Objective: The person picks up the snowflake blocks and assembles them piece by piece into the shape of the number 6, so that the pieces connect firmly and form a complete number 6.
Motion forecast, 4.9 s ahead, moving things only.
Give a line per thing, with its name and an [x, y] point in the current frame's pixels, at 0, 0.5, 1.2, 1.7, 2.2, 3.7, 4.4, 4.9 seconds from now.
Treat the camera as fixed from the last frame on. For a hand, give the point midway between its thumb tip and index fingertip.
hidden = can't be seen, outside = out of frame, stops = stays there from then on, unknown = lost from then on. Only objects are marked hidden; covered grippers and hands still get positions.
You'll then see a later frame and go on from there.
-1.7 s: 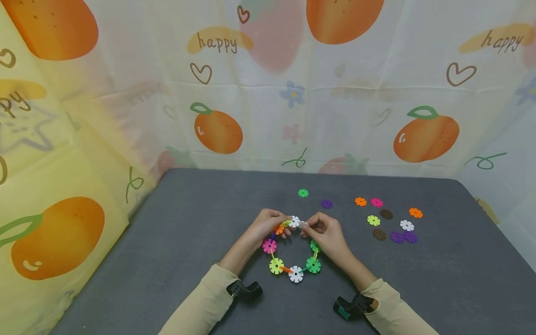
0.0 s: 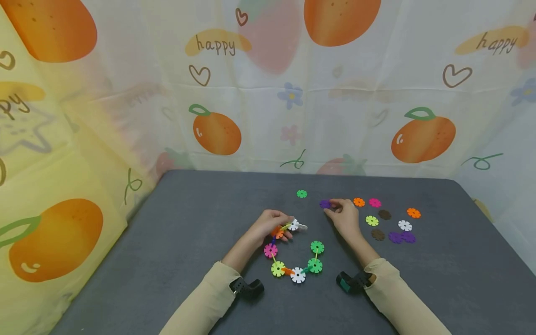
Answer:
white snowflake block: [303, 226] [303, 226] [301, 225] [300, 222] [298, 224] [298, 222] [299, 215] [299, 217]
purple snowflake block: [325, 205] [324, 206] [320, 213] [311, 222] [308, 225] [308, 223] [311, 214] [309, 217]
right hand: [322, 205] [321, 207] [318, 211] [308, 221] [306, 223] [304, 223] [309, 214] [306, 216]

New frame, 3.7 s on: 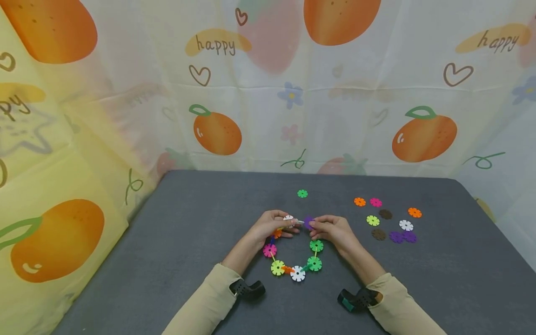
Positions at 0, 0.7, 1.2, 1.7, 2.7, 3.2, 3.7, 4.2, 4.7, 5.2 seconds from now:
green snowflake block: [302, 194] [302, 194] [302, 194] [302, 194] [302, 194] [302, 194] [303, 195] [306, 199] [311, 212] [310, 226]
right hand: [305, 223] [309, 213] [307, 215] [306, 221] [307, 200] [299, 194] [297, 196] [300, 199] [307, 210] [306, 222]

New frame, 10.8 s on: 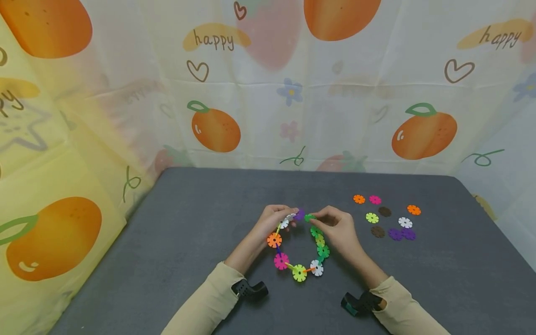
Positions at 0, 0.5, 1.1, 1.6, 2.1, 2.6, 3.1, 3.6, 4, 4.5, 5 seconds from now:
purple snowflake block: [300, 215] [300, 215] [298, 203] [299, 204] [301, 207] [303, 204] [306, 207] [303, 209] [303, 201] [299, 202] [307, 205]
green snowflake block: [310, 217] [310, 215] [314, 206] [313, 207] [310, 211] [312, 208] [314, 209] [311, 212] [314, 206] stops
left hand: [293, 213] [293, 212] [290, 202] [291, 203] [294, 205] [293, 202] [297, 204] [296, 206] [296, 201] [292, 203] [298, 204]
right hand: [305, 219] [306, 216] [311, 208] [310, 212] [307, 216] [308, 212] [308, 213] [306, 215] [309, 209] stops

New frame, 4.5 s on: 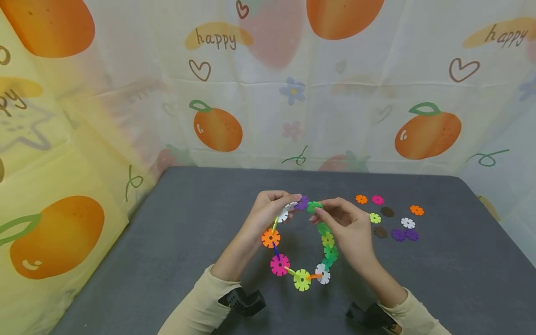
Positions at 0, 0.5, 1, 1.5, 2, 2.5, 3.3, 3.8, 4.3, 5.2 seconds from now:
multicolored snowflake block ring: [300, 242] [305, 243] [302, 241] [301, 245] [300, 246] [308, 252] [304, 245] [300, 244] [298, 247] [302, 249]
white snowflake block: [291, 206] [297, 209] [291, 206] [293, 209] [292, 210] [296, 213] [297, 215] hidden hidden hidden
purple snowflake block: [301, 202] [309, 205] [303, 201] [305, 204] [305, 206] [308, 209] [306, 212] [297, 219] [293, 218] [299, 225]
green snowflake block: [314, 207] [318, 207] [325, 201] [321, 206] [319, 207] [320, 210] [314, 213] [307, 220] [304, 223] [308, 225]
left hand: [294, 203] [300, 204] [295, 202] [296, 203] [297, 204] [301, 207] [299, 208] [294, 214] [294, 218] [300, 218]
right hand: [311, 210] [315, 210] [321, 205] [317, 210] [315, 211] [316, 213] [313, 209] [312, 225] stops

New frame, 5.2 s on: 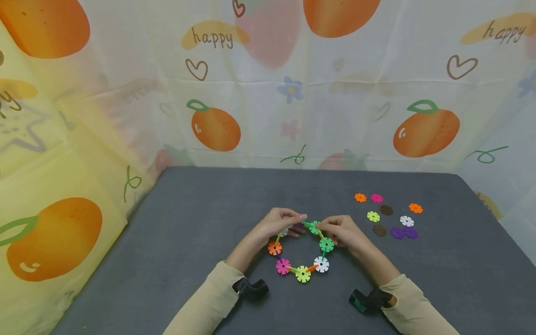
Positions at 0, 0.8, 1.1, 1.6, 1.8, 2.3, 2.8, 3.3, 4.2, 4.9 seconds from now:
multicolored snowflake block ring: [301, 248] [307, 247] [312, 248] [311, 248] [311, 248] [311, 248] [311, 248] [307, 242] [305, 238] [310, 236]
white snowflake block: hidden [297, 226] [304, 225] [305, 225] [305, 225] [305, 225] [305, 225] [315, 219] [316, 220] [331, 226]
purple snowflake block: [298, 224] [305, 225] [312, 226] [312, 226] [312, 226] [312, 226] [312, 226] [322, 224] [323, 225] [335, 235]
green snowflake block: [307, 224] [313, 227] [321, 229] [321, 229] [321, 229] [321, 229] [321, 229] [328, 232] [326, 234] [332, 244]
yellow-green snowflake block: [373, 216] [373, 217] [373, 214] [374, 198] [374, 198] [355, 198] [342, 206] [342, 206] [342, 206] hidden
orange snowflake block: [360, 197] [360, 197] [360, 197] [360, 197] [360, 197] [349, 202] [338, 210] [338, 210] [338, 210] hidden
orange snowflake block: [415, 207] [415, 207] [415, 207] [413, 207] [406, 205] [382, 205] [356, 204] [361, 199] stops
white snowflake block: [407, 221] [407, 221] [407, 221] [407, 221] [404, 219] [370, 212] [368, 213] [367, 214] [380, 203] [335, 202]
brown snowflake block: [386, 209] [386, 209] [386, 209] [386, 209] [386, 209] [363, 207] [353, 212] [353, 212] [353, 212] hidden
brown snowflake block: [380, 230] [380, 230] [380, 230] [380, 230] [380, 230] [368, 230] [363, 234] [363, 234] [363, 234] hidden
purple snowflake block: [397, 233] [397, 233] [397, 233] [397, 233] [397, 233] [375, 227] [371, 227] [371, 227] [371, 227] hidden
purple snowflake block: [410, 233] hidden hidden [407, 232] [403, 232] [379, 235] [379, 236] [380, 238] [380, 238] hidden
left hand: [299, 217] [278, 244] [282, 243] [282, 243] [282, 243] [282, 244] [282, 243] [285, 225] [286, 218] [290, 211]
right hand: [312, 228] [364, 209] [365, 214] [409, 194] [402, 191] [352, 189] [351, 203] [359, 213] [373, 199] [332, 199]

